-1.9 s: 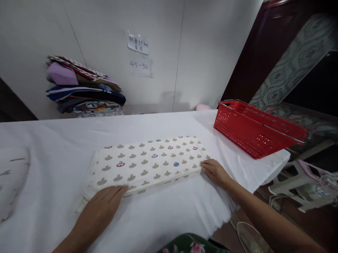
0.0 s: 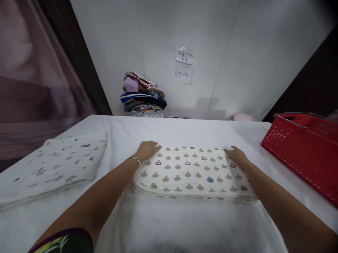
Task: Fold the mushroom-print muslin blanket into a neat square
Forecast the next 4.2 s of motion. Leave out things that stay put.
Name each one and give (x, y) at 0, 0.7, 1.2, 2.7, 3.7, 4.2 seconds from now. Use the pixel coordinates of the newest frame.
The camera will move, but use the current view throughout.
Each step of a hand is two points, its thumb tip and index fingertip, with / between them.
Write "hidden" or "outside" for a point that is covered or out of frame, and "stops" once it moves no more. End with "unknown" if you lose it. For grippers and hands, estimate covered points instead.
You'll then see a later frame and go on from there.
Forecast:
white mushroom-print muslin blanket: (190, 171) (190, 169) (189, 169) (187, 168) (187, 157) (189, 156)
left hand: (160, 147)/(158, 147) (169, 147)/(169, 143) (184, 158)/(183, 147) (156, 146)/(145, 147) (156, 143)/(144, 135) (172, 170)/(172, 164)
right hand: (226, 149)/(230, 147) (218, 146)/(219, 142) (190, 156)/(189, 146) (230, 162)/(237, 162) (228, 150)/(232, 149) (248, 167)/(246, 165)

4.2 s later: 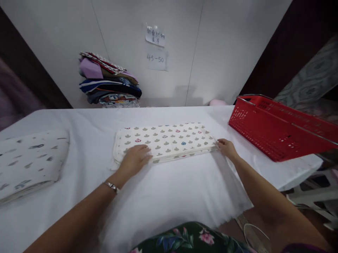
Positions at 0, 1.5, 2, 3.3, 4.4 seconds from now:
left hand: (150, 155)/(150, 151) (156, 160)/(157, 159) (154, 162)/(156, 162) (166, 156)/(169, 157) (168, 157)/(170, 156)
right hand: (216, 142)/(216, 141) (213, 146)/(216, 149) (187, 159)/(185, 149) (191, 156)/(185, 151) (204, 151)/(199, 147)

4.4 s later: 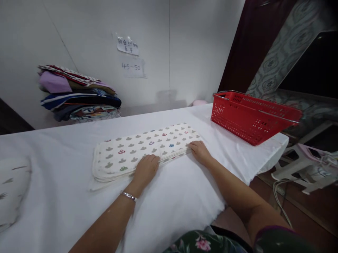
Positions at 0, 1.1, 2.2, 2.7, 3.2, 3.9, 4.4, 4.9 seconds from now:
white mushroom-print muslin blanket: (151, 148) (150, 149) (160, 148) (158, 149) (156, 148) (160, 148) (155, 149) (152, 148)
left hand: (157, 163)/(160, 161) (158, 163)/(160, 163) (112, 184)/(117, 181) (113, 183)/(116, 180) (102, 179)/(105, 184) (103, 145)/(97, 150) (105, 142)/(99, 147) (108, 137)/(98, 138)
right hand: (193, 149)/(187, 147) (202, 142)/(204, 142) (175, 160)/(173, 150) (136, 187)/(129, 173) (130, 187)/(126, 173) (103, 165)/(105, 153) (101, 165)/(104, 154) (115, 153)/(119, 144)

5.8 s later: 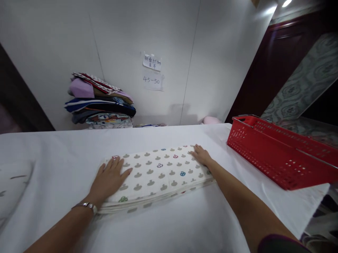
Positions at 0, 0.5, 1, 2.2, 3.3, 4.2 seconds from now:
white mushroom-print muslin blanket: (160, 175) (164, 172) (169, 172) (160, 177) (145, 180) (149, 179)
left hand: (128, 171)/(123, 160) (130, 170)/(124, 160) (97, 183)/(96, 179) (85, 202)/(83, 201) (118, 218)/(121, 203) (105, 190)/(94, 181)
right hand: (192, 152)/(194, 146) (185, 161)/(186, 153) (182, 170)/(181, 162) (127, 225)/(122, 203) (209, 184)/(212, 186) (179, 181)/(180, 170)

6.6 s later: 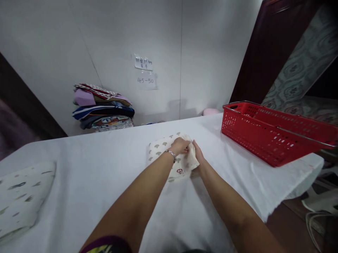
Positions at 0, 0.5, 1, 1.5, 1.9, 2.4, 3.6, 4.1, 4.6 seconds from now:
right hand: (192, 139)/(179, 145) (186, 151)/(186, 145) (194, 150)/(195, 143) (196, 155)/(201, 146) (197, 157)/(201, 150) (196, 159)/(201, 150) (175, 155)/(175, 146) (177, 148)/(178, 141) (194, 154)/(197, 147)

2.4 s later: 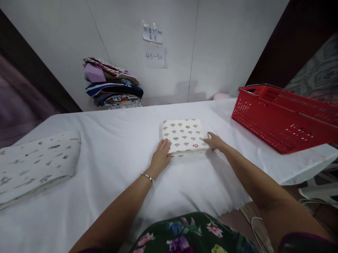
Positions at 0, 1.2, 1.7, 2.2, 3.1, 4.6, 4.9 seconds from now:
white mushroom-print muslin blanket: (185, 136) (180, 138) (182, 139) (184, 139) (174, 141) (179, 144) (180, 144)
left hand: (168, 154)/(172, 143) (177, 133)/(173, 127) (176, 129)/(172, 123) (169, 122)/(166, 122) (162, 130)/(157, 129) (155, 130)/(157, 130) (155, 129)/(158, 128)
right hand: (203, 139)/(208, 132) (183, 134)/(183, 126) (185, 128)/(186, 122) (201, 135)/(204, 129) (185, 128)/(187, 124) (167, 125)/(168, 124) (167, 125)/(167, 123)

